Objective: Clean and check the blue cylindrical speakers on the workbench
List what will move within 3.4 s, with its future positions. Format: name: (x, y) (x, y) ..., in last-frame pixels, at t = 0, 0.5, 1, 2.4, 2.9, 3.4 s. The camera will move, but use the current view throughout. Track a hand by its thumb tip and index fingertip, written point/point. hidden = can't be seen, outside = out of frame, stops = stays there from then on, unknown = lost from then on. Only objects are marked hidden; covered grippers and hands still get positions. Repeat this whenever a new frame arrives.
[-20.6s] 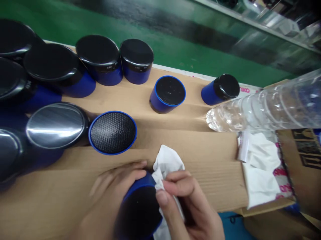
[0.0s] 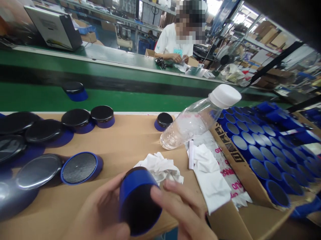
blue cylindrical speaker: (140, 200) (124, 202) (128, 201) hidden hidden (122, 213)
clear plastic bottle with white cap: (198, 119) (198, 119) (198, 119) (167, 215) (173, 171) (177, 135)
right hand: (139, 225)/(156, 180) (119, 216)/(135, 194) (124, 224)/(137, 196) (178, 197)/(160, 220) unknown

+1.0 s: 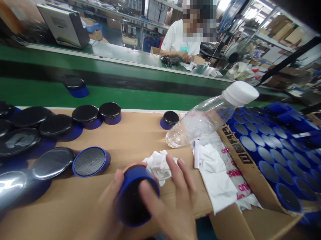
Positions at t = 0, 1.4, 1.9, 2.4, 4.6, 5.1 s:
blue cylindrical speaker: (137, 196) hidden hidden (129, 208) (126, 200) (129, 216)
white wiping cloth: (160, 166) (160, 166) (160, 166) (160, 166) (134, 185) (137, 178)
clear plastic bottle with white cap: (210, 117) (173, 212) (179, 170) (185, 134) stops
right hand: (133, 218)/(148, 191) (184, 195)/(166, 217) unknown

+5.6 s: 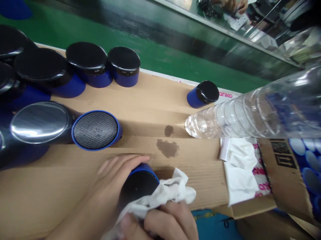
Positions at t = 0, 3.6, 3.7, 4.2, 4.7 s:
blue cylindrical speaker: (139, 190) (158, 198) (156, 194) (180, 211) (166, 212)
white wiping cloth: (160, 197) (189, 146) stops
left hand: (132, 184)/(146, 161) (140, 194)/(157, 166) (143, 195)/(162, 170) unknown
right hand: (132, 211)/(134, 208) (165, 227)/(174, 153) (158, 235)/(167, 149) (211, 187)/(155, 167) (201, 184)/(162, 155)

